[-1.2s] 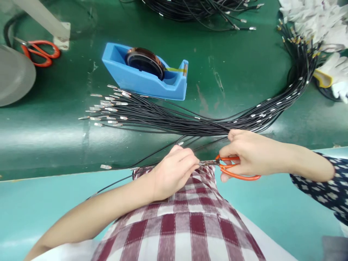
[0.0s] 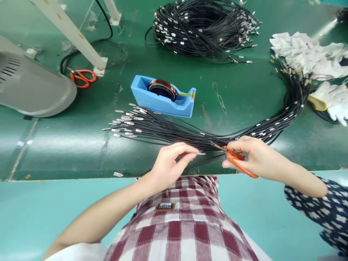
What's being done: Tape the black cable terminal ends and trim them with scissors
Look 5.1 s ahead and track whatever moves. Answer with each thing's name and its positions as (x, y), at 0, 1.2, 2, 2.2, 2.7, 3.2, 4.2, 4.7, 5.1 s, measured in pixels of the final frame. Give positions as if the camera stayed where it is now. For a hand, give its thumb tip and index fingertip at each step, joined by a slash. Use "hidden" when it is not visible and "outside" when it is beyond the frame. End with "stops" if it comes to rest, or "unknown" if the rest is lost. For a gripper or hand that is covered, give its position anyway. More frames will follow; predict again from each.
orange-handled scissors: (235, 157) (229, 170) (226, 169) (226, 170) (228, 173) (227, 172) (222, 172) (219, 162) (211, 160)
black cable with metal terminal: (197, 153) (201, 164) (200, 163) (200, 164) (199, 165) (200, 166) (199, 172) (192, 176) (154, 171)
left hand: (195, 153)/(199, 156) (198, 161)/(202, 168) (197, 160)/(200, 166) (197, 160)/(200, 166) (196, 162)/(199, 167) (197, 164)/(200, 169) (197, 168)/(200, 173) (192, 172)/(193, 179) (157, 157)/(160, 160)
right hand: (220, 164)/(239, 163) (224, 167)/(240, 168) (216, 177)/(236, 172) (217, 175)/(236, 172) (216, 183)/(230, 180) (221, 173)/(238, 174) (220, 168)/(231, 170) (214, 164)/(227, 166) (205, 170)/(211, 160)

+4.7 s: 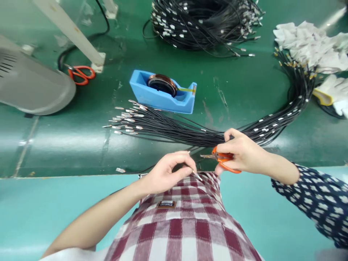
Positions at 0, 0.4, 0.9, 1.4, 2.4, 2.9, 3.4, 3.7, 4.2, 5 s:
orange-handled scissors: (222, 158) (214, 157) (194, 148) (165, 150) (221, 160) (219, 163) (219, 161) (218, 162) (215, 163) (215, 160)
black cable with metal terminal: (194, 173) (156, 168) hidden hidden hidden hidden hidden hidden hidden hidden
black cable with metal terminal: hidden hidden (118, 141) (137, 152) (186, 160) (186, 164) stops
left hand: (194, 169)/(196, 176) (159, 154)/(163, 157) (109, 140)/(111, 139) (123, 146)/(127, 146) (187, 161)/(193, 163) (189, 163)/(193, 166) (188, 163)/(191, 166) stops
right hand: (216, 160)/(230, 163) (207, 166)/(214, 156) (183, 157)/(191, 148) (149, 158)/(156, 157) (219, 154)/(226, 158) (219, 157)/(231, 163) (216, 160)/(231, 163) (214, 159)/(229, 162) (212, 157)/(228, 163) (212, 157)/(223, 159)

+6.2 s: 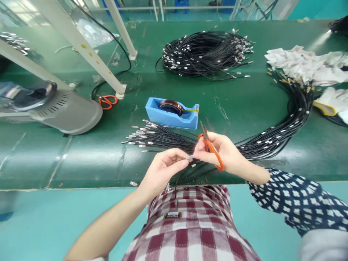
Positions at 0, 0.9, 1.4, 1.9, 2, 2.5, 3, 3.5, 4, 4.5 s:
orange-handled scissors: (210, 147) (211, 147) (221, 168) (221, 174) (221, 175) (220, 173) (221, 176) (221, 175) (221, 178) (223, 160)
black cable with metal terminal: (190, 157) (189, 155) (193, 169) (193, 174) (193, 175) (193, 177) (194, 176) (193, 176) (193, 177) (193, 172)
left hand: (190, 161)/(190, 160) (185, 157)/(185, 156) (192, 170)/(197, 171) (189, 174)/(197, 174) (189, 175)/(197, 174) (189, 177)/(196, 175) (189, 176)/(197, 175) (188, 177)/(198, 174) (188, 176)/(196, 175) (188, 174)/(195, 172)
right hand: (193, 159)/(202, 150) (195, 155)/(205, 152) (216, 169)/(235, 168) (217, 172)/(236, 173) (215, 174)/(237, 173) (214, 178)/(236, 173) (218, 176)/(234, 176) (217, 173)/(238, 174) (217, 175)/(236, 176) (211, 167)/(217, 173)

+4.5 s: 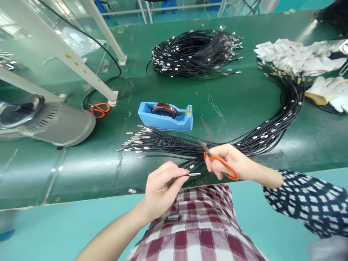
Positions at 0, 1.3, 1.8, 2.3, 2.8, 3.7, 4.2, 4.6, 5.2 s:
orange-handled scissors: (217, 160) (205, 163) (215, 173) (214, 178) (213, 175) (212, 154) (197, 148) (194, 152) (209, 168)
black cable with metal terminal: (189, 175) (182, 169) (185, 177) (185, 178) (184, 178) (183, 170) (178, 162) (183, 163) (181, 170)
left hand: (185, 177)/(191, 175) (184, 170)/(184, 169) (188, 175)/(189, 176) (185, 178)/(189, 177) (186, 178)/(189, 178) (182, 171)/(183, 172) (178, 166)/(180, 159) (176, 163)/(182, 161) (184, 170)/(186, 173)
right hand: (206, 168)/(213, 173) (193, 177)/(207, 167) (211, 170)/(227, 171) (206, 181)/(229, 178) (208, 174)/(224, 172) (198, 159)/(208, 165) (181, 159)/(190, 156) (182, 158)/(189, 160) (204, 170)/(213, 167)

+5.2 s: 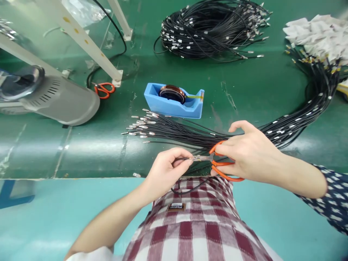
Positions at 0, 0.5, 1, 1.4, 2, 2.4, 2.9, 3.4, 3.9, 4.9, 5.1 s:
orange-handled scissors: (219, 160) (221, 165) (220, 166) (221, 166) (220, 168) (219, 167) (218, 170) (218, 167) (217, 164) (188, 147) (184, 166)
black cable with metal terminal: (188, 159) (189, 163) (190, 164) (190, 165) (189, 165) (189, 165) (188, 166) (189, 166) (178, 176) hidden hidden
black cable with metal terminal: hidden hidden hidden hidden hidden hidden hidden hidden hidden (149, 148) (163, 170)
left hand: (191, 160)/(193, 162) (192, 163)/(195, 166) (194, 165)/(196, 168) (194, 166)/(196, 168) (193, 166)/(194, 168) (192, 165)/(195, 168) (192, 166)/(194, 168) (191, 166)/(195, 168) (181, 176)/(186, 180) (137, 146)/(141, 147) (140, 160)/(143, 161)
right hand: (213, 161)/(223, 159) (217, 162)/(232, 168) (213, 171)/(234, 169) (218, 166)/(230, 167) (214, 171)/(232, 171) (216, 164)/(229, 167) (216, 169)/(236, 174) (216, 164)/(228, 166) (206, 164)/(212, 163) (180, 153)/(185, 147) (168, 175)/(172, 166)

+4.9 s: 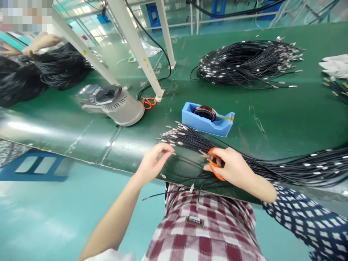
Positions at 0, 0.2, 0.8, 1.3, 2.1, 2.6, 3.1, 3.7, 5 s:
orange-handled scissors: (214, 162) (215, 178) (232, 187) (226, 189) (226, 190) (226, 187) (227, 191) (225, 187) (250, 174)
black cable with metal terminal: (179, 156) (196, 177) (215, 184) (212, 179) (211, 180) (211, 179) (212, 181) (211, 179) (220, 188)
left hand: (171, 152)/(173, 153) (179, 163)/(179, 165) (210, 175)/(208, 176) (203, 173)/(205, 174) (205, 174)/(206, 174) (205, 174)/(206, 174) (207, 176)/(205, 176) (207, 174)/(204, 176) (222, 179)/(219, 181)
right hand: (206, 166)/(211, 162) (200, 182)/(204, 175) (213, 193)/(220, 187) (216, 193)/(233, 192) (220, 192)/(238, 195) (219, 193)/(237, 191) (217, 195)/(239, 196) (218, 190)/(236, 191) (233, 176)/(237, 178)

